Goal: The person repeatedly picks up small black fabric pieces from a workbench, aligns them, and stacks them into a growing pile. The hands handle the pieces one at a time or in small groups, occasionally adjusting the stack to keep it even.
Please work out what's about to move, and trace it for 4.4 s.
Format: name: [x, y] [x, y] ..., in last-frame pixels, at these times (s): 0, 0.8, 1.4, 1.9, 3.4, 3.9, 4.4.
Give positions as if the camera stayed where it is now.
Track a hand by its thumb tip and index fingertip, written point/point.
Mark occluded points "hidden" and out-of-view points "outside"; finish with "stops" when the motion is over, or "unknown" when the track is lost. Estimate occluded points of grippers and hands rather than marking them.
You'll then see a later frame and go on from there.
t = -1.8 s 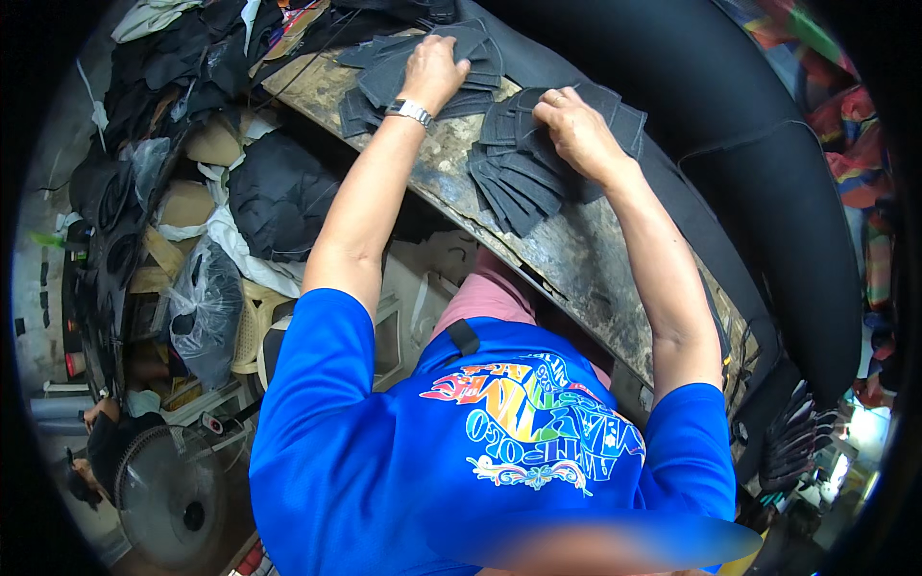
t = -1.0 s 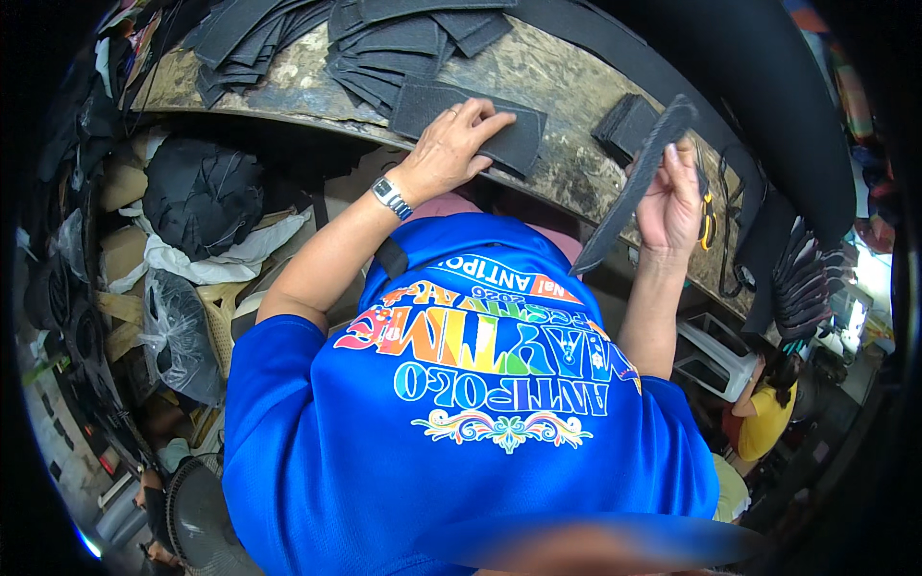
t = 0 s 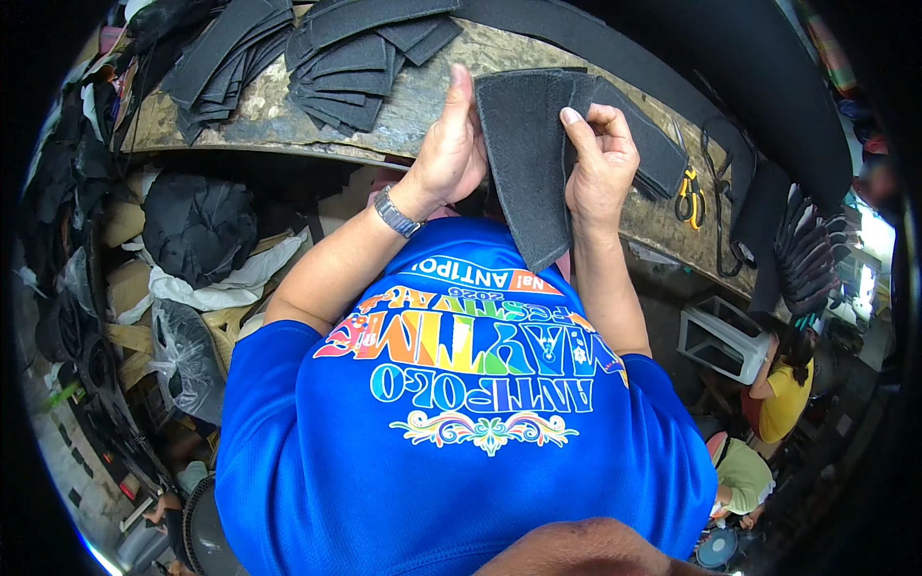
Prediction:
black fabric piece: [530, 158] [645, 132] [594, 122] stops
black fabric piece: [382, 12] [382, 12] [382, 12] [367, 3] [430, 120] [430, 142] [451, 122]
black fabric piece: [219, 46] [219, 46] [219, 46] [234, 29] [247, 99] [299, 95] [391, 87]
left hand: [466, 73]/[524, 70] [487, 112]/[501, 95] [315, 52]/[317, 37] [254, 36]/[234, 21] [236, 96]/[234, 93] [297, 92]/[307, 77] [410, 101]/[446, 82]
right hand: [567, 112]/[581, 111] [660, 105]/[657, 99] [499, 35]/[499, 22] outside [465, 93]/[462, 77] [436, 133]/[438, 112] [487, 79]/[495, 77]

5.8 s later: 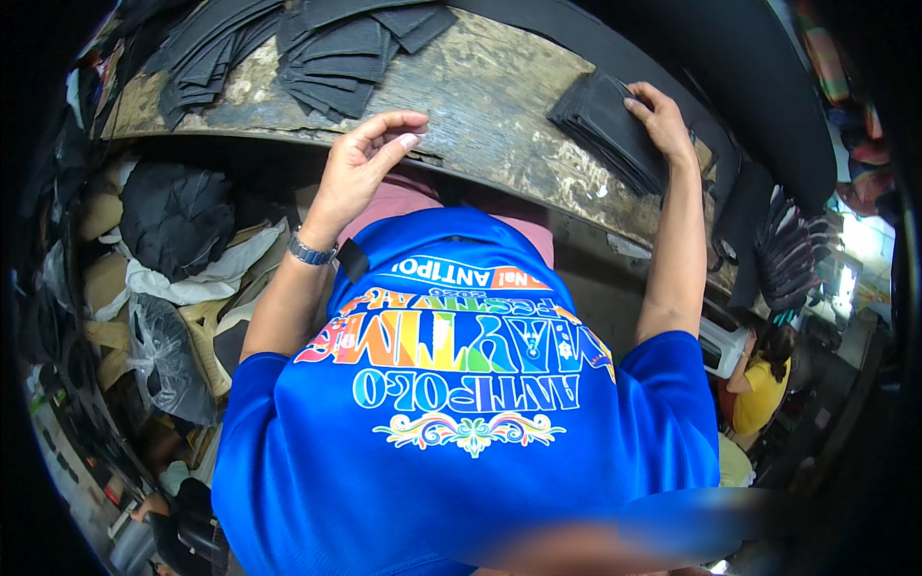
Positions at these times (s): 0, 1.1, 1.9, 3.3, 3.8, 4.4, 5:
black fabric piece: [367, 6] outside [474, 113] [510, 120] [490, 114] [642, 131] [626, 123]
black fabric piece: [209, 32] [218, 15] hidden [519, 51] [500, 56] hidden hidden
left hand: [413, 141]/[425, 121] outside outside [490, 79]/[513, 71] [485, 89]/[496, 80] [427, 82]/[443, 67] [256, 60]/[262, 44]
right hand: [626, 103]/[627, 91] outside [464, 107]/[456, 79] [549, 101]/[552, 108] [524, 110]/[537, 90] [650, 107]/[646, 98] [625, 82]/[633, 55]

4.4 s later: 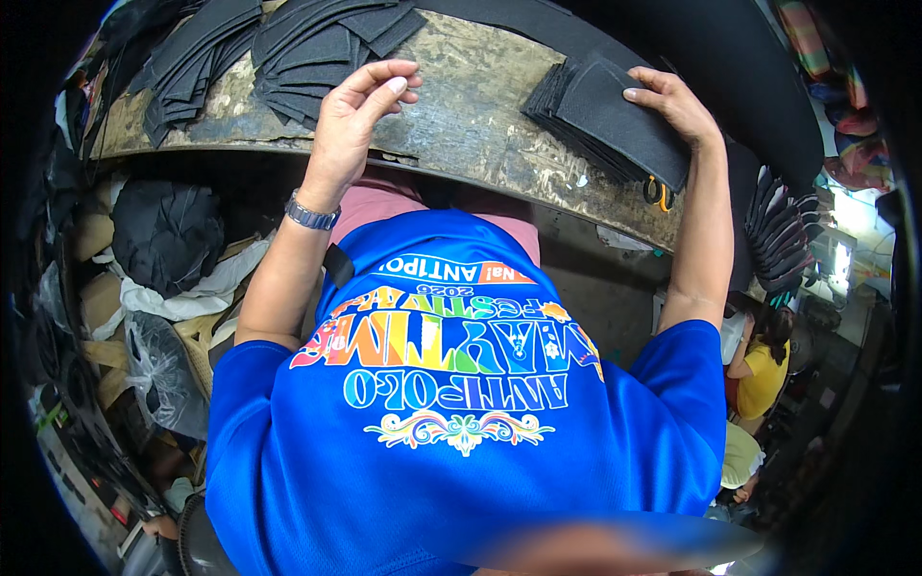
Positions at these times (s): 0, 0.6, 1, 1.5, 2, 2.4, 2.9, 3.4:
fanned pile of black fabric pieces: [320, 60] [320, 60] [320, 60] [343, 59] [387, 34] [375, 40] stops
black fabric piece: [194, 40] [194, 40] [194, 40] [194, 40] [194, 40] [194, 40] [198, 29] outside
left hand: [395, 83]/[411, 68] [232, 74]/[237, 58] [245, 32]/[227, 0] [322, 89]/[281, 43] [376, 79]/[374, 24] [249, 17]/outside [243, 14]/outside outside
right hand: [625, 93]/[621, 84] [597, 70]/[604, 42] outside [379, 35]/[374, 12] outside [431, 3]/outside [420, 7]/outside outside

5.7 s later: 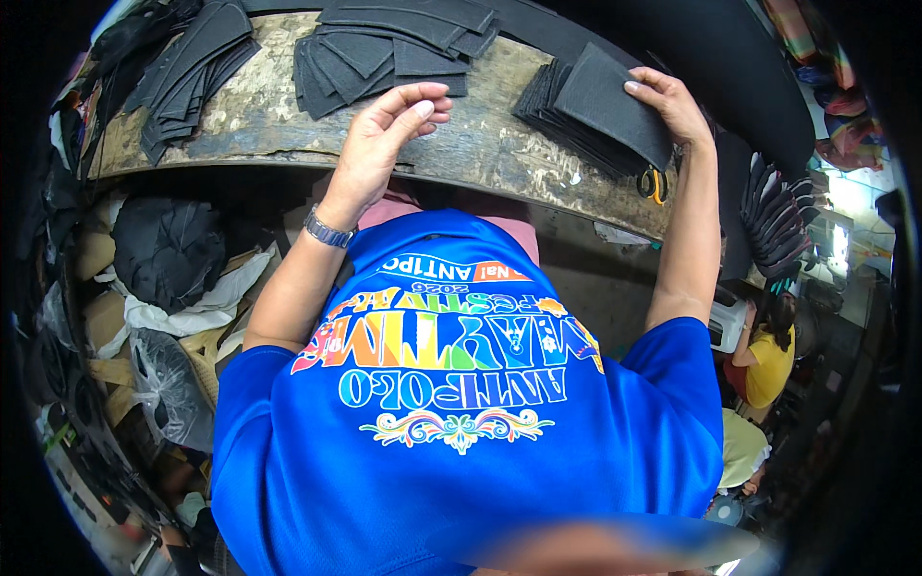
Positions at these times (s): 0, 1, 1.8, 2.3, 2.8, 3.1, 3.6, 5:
black fabric piece with chalk mark: [411, 12] [411, 12] [419, 13] outside [415, 75] [414, 86] [427, 91] [458, 151]
black fabric piece: [194, 50] [194, 50] [209, 47] outside [334, 38] [381, 26] [410, 27] [463, 173]
left hand: [423, 105]/[440, 90] [268, 43]/[265, 24] [243, 22]/[220, 16] outside [350, 43]/[368, 28] [362, 69]/[396, 43] [356, 62]/[411, 48] [458, 184]/[480, 149]
right hand: [624, 84]/[622, 80] outside [440, 10]/outside [435, 6]/outside [452, 82]/[439, 51] [440, 81]/[449, 79] [444, 79]/[445, 82] [455, 130]/[458, 91]

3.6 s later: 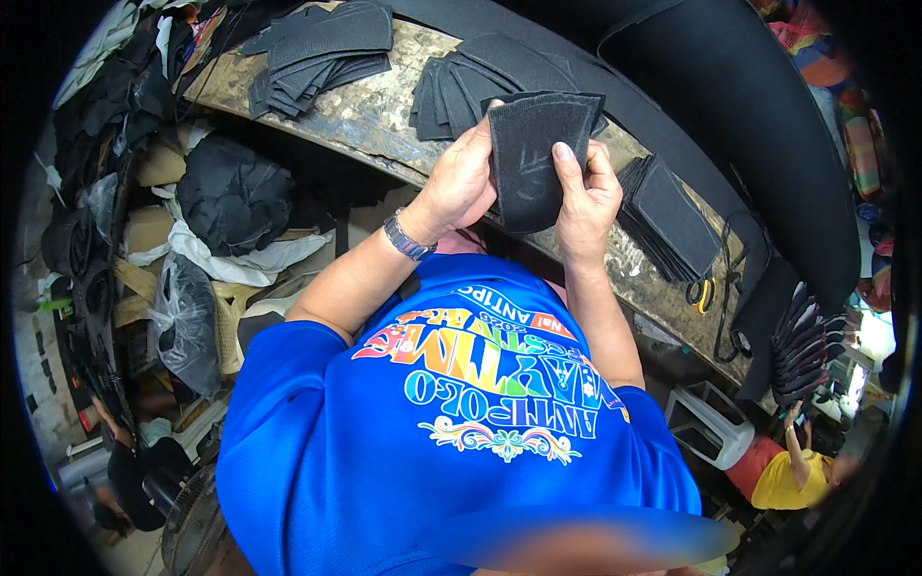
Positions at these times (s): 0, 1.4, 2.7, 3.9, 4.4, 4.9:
black fabric piece with chalk mark: [540, 158] [555, 226] [670, 211] [673, 220] stops
black fabric piece: [545, 96] [556, 247] hidden hidden hidden hidden
black fabric piece: hidden [549, 102] [549, 102] [514, 67] [495, 50] [531, 152]
left hand: [485, 106]/[534, 110] [543, 251]/[572, 228] [466, 166]/[479, 153] [376, 50]/[377, 17] [378, 46]/[376, 16] [387, 8]/outside
right hand: [555, 150]/[554, 152] [554, 202]/[567, 168] [681, 197]/[688, 189] [538, 76]/[557, 53] [535, 93]/[549, 41] [553, 152]/[553, 141]

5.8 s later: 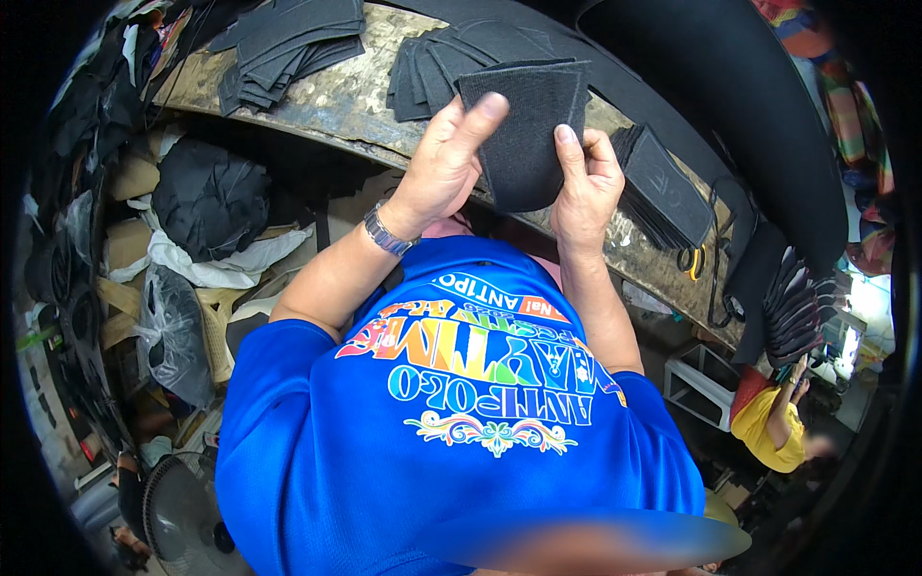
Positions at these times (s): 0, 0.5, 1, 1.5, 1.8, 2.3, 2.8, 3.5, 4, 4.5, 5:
black fabric piece: [526, 137] [515, 134] [685, 180] [661, 182] [671, 186] [671, 186] [671, 186] [671, 186] [671, 186] [671, 186] hidden
black fabric piece: hidden hidden [520, 59] [520, 59] [520, 59] [512, 59] [519, 52] [507, 122] [504, 130] [497, 130] [610, 134]
black fabric piece: [300, 26] [300, 26] [300, 26] [300, 26] [300, 26] [315, 30] [320, 15] [458, 39] [471, 51] [474, 56] hidden
left hand: [487, 97]/[516, 81] [490, 97]/[507, 86] [481, 128]/[496, 112] [429, 114]/[438, 103] [343, 21]/outside [356, 47]/[353, 14] [338, 1]/outside [460, 85]/[486, 66] [444, 80]/[493, 68] [480, 95]/[497, 80] [476, 103]/[496, 81]
right hand: [561, 130]/[558, 136] [543, 126]/[554, 112] [701, 158]/[697, 149] [671, 151]/[680, 136] [543, 72]/[544, 59] [512, 77]/[527, 40] [521, 69]/[540, 26] [551, 104]/[573, 70] [545, 114]/[544, 98] [536, 117]/[546, 90] [651, 139]/[650, 111]

